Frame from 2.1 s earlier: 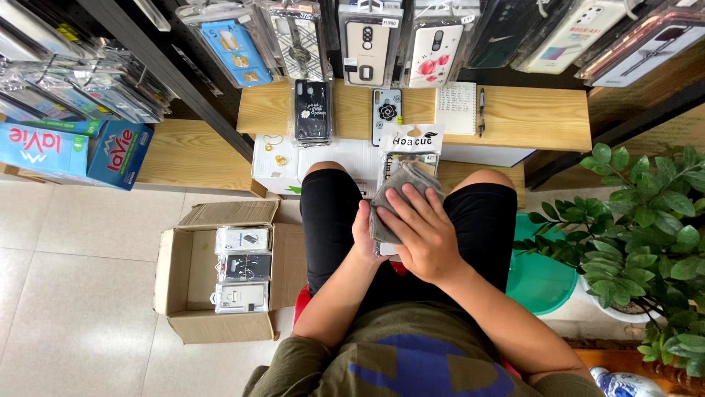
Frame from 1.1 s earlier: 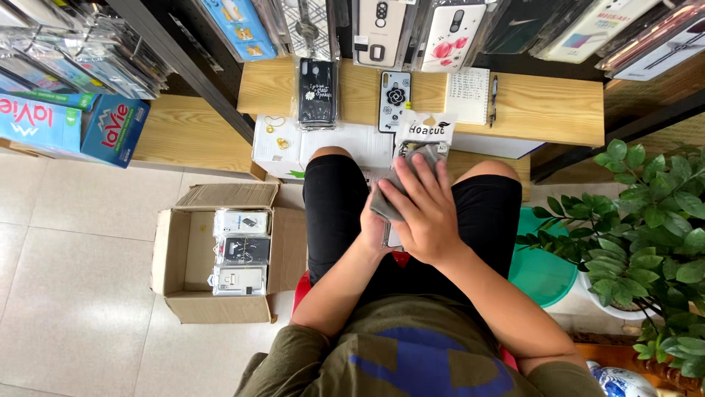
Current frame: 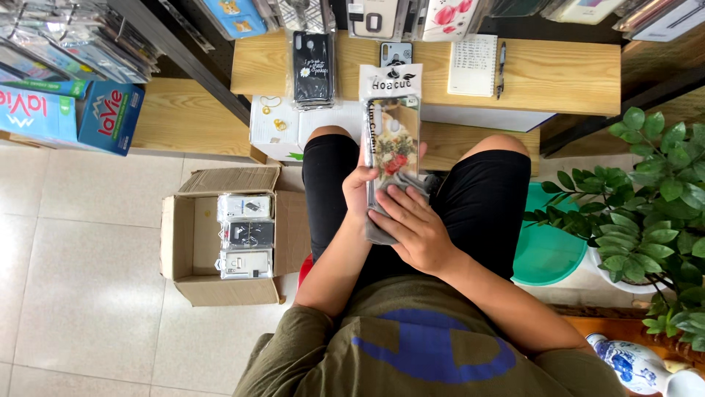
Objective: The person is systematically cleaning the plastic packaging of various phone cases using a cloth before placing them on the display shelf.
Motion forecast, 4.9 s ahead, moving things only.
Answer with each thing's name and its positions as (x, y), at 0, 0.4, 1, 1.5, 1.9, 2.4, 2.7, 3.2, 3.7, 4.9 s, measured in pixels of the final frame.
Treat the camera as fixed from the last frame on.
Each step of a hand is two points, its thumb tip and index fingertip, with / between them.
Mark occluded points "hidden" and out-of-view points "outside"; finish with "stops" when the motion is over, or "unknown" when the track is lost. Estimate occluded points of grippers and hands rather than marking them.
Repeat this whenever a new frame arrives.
packaged floral phone case: (392, 143) (396, 148) (374, 133) (378, 143) (418, 166) (421, 237) (426, 216) (414, 184) (407, 179) (376, 128)
grey cleaning cloth: (392, 207) (432, 159) (430, 205) (409, 202) (480, 190) (438, 166) (438, 154) (487, 165) (450, 173) (440, 193)
left hand: (380, 165)/(382, 120) (384, 180)/(384, 129) (368, 159)/(351, 115) (357, 156)/(384, 128) (399, 180)/(399, 140) (418, 210)/(430, 175) (418, 216)/(439, 189) (410, 198)/(414, 161) (406, 186)/(408, 157) (359, 143)/(394, 114)
right hand: (380, 234)/(369, 210) (427, 161)/(428, 130) (430, 203)/(432, 177) (409, 221)/(389, 212) (504, 185)/(501, 172) (414, 201)/(402, 170) (433, 173)/(419, 153) (496, 166)/(493, 153) (451, 180)/(441, 182) (439, 184)/(441, 176)

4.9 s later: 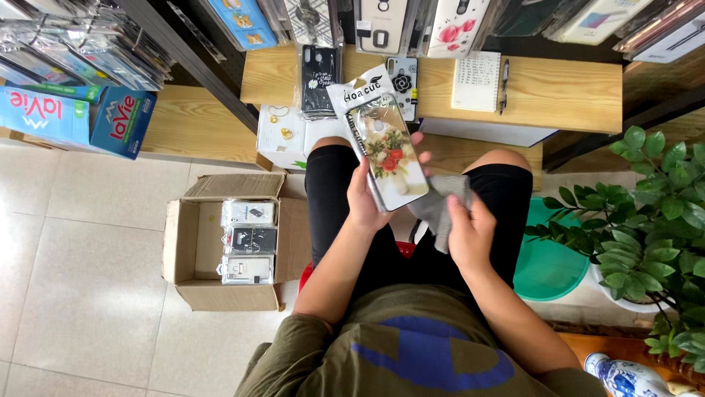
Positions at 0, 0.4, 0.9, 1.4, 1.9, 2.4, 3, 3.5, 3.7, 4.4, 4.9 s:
packaged floral phone case: (381, 141) (413, 193) (393, 149) (381, 141) (424, 147) (436, 175) (417, 129) (387, 144) (392, 143) (430, 117) (408, 133)
grey cleaning cloth: (443, 206) (422, 148) (398, 205) (447, 213) (415, 189) (478, 119) (459, 167) (455, 169) stops
left hand: (365, 155)/(400, 129) (407, 182)/(423, 155) (371, 158)/(411, 151) (350, 148)/(383, 125) (373, 173)/(418, 158) (417, 216)/(435, 163) (407, 167)/(400, 127) (369, 140)/(426, 129) (374, 145)/(431, 129) (411, 156)/(407, 145) (394, 143)/(390, 138)
right hand: (443, 197)/(445, 190) (409, 177)/(412, 159) (387, 233)/(377, 222) (459, 215)/(453, 203) (399, 225)/(385, 188) (471, 119)/(459, 99) (486, 152)/(472, 150) (484, 154)/(471, 151) stops

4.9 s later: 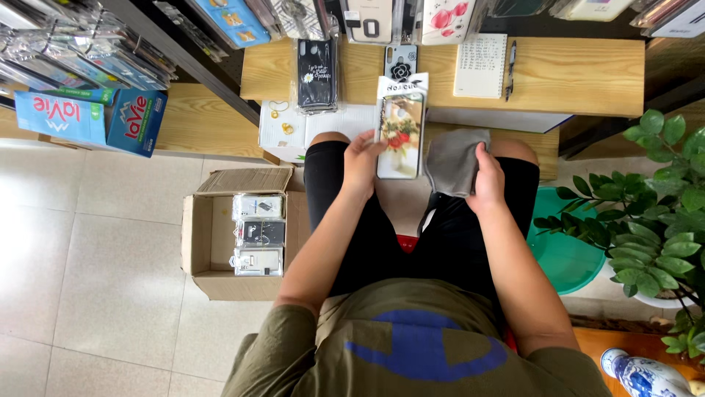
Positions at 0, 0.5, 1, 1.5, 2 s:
packaged floral phone case: (401, 128) (401, 71) stops
left hand: (388, 139)/(385, 133) (388, 80)/(384, 76) (421, 116)/(395, 76) (416, 104)/(392, 77) (462, 134)/(467, 135)
right hand: (481, 146)/(471, 145) (482, 141)/(472, 153) (467, 139)/(459, 151) stops

